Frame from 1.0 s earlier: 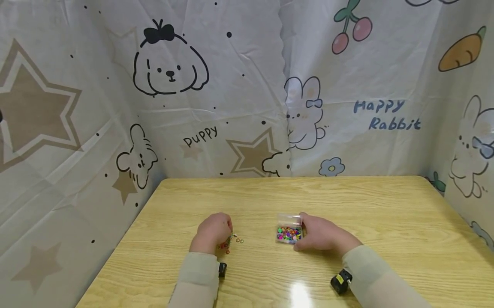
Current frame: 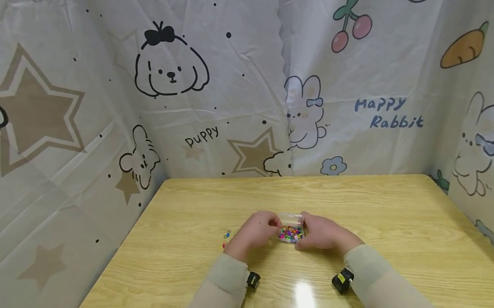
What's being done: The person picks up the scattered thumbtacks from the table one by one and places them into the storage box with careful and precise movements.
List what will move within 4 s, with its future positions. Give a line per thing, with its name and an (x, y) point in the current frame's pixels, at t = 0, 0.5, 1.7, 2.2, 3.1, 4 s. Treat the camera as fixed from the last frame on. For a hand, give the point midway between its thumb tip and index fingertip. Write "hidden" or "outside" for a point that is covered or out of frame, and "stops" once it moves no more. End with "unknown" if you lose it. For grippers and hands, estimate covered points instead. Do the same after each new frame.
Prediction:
small thumbtack: hidden hidden (231, 230) (233, 229) (285, 230) hidden
left hand: (274, 227) (275, 232) (226, 225) (229, 223) (276, 228) (231, 220)

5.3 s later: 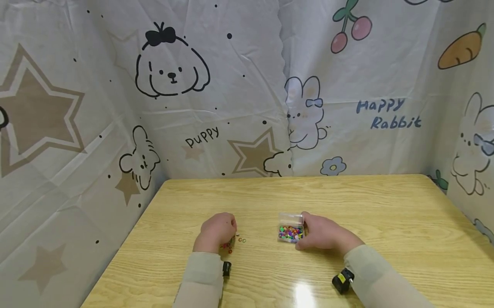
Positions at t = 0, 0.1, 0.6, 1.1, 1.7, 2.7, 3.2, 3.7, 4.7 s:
small thumbtack: (234, 234) (234, 234) (239, 230) (277, 230) (286, 230) hidden hidden hidden hidden
gold thumbtack: (238, 235) (238, 235) (238, 235) (238, 235) (238, 235) (239, 235) (239, 235) (246, 230) (287, 232)
left hand: (228, 227) (229, 227) (234, 225) (270, 228) (278, 227) (235, 229) (235, 228) (240, 226) (277, 230)

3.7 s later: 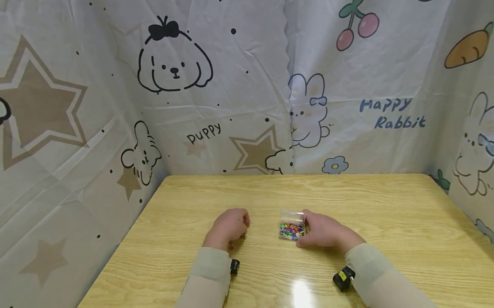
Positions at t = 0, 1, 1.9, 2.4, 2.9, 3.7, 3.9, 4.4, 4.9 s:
gold thumbtack: (247, 227) (288, 229) hidden hidden hidden hidden hidden hidden hidden
small thumbtack: hidden hidden hidden (237, 231) (261, 224) (287, 227) hidden hidden hidden
left hand: (242, 223) (278, 228) (236, 220) (231, 227) (255, 223) (275, 226) (269, 220) (237, 221) (237, 233)

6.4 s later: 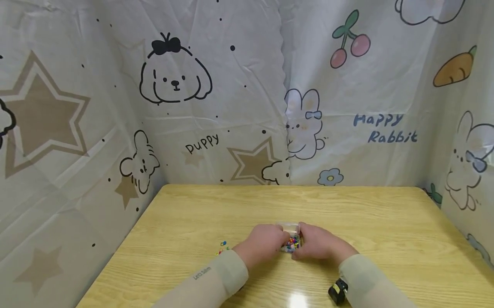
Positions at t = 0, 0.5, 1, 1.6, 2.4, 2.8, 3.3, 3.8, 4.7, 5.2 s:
gold thumbtack: (240, 247) (240, 247) (243, 244) (258, 236) (288, 238) hidden hidden hidden hidden hidden
blue thumbtack: (225, 243) (225, 243) (225, 243) (225, 243) (225, 243) (225, 243) (225, 243) (228, 241) (288, 237) (292, 239)
left hand: (275, 240) (246, 227) (234, 242) (250, 235) (275, 238) (262, 229) (223, 231) (222, 236) (276, 238) (281, 241)

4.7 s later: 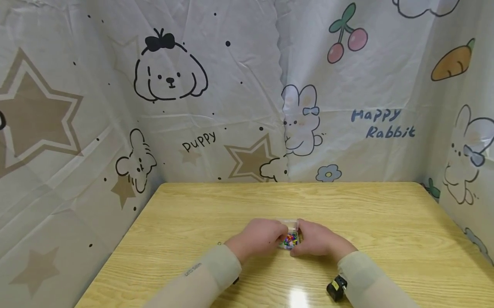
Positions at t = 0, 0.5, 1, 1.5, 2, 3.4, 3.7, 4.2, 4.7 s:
small thumbtack: hidden hidden hidden (225, 245) (228, 241) (282, 237) hidden hidden hidden
left hand: (274, 236) (280, 239) (255, 227) (223, 233) (221, 235) (270, 238) (257, 231) (219, 233) (217, 234)

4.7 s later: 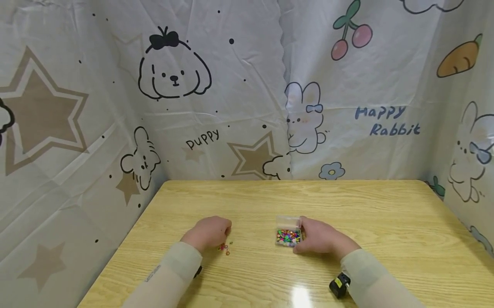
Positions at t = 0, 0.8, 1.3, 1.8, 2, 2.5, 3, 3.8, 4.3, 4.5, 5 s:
green thumbtack: (225, 237) (265, 242) (269, 242) (288, 233) (289, 234) hidden hidden hidden hidden hidden hidden
yellowish thumbtack: (231, 243) hidden hidden hidden hidden hidden (233, 241) (258, 236) (285, 234) (286, 234) hidden
left hand: (220, 231) (258, 231) (261, 240) (275, 235) (274, 236) (245, 230) (228, 236) (251, 234) (275, 236) (275, 237) (256, 229)

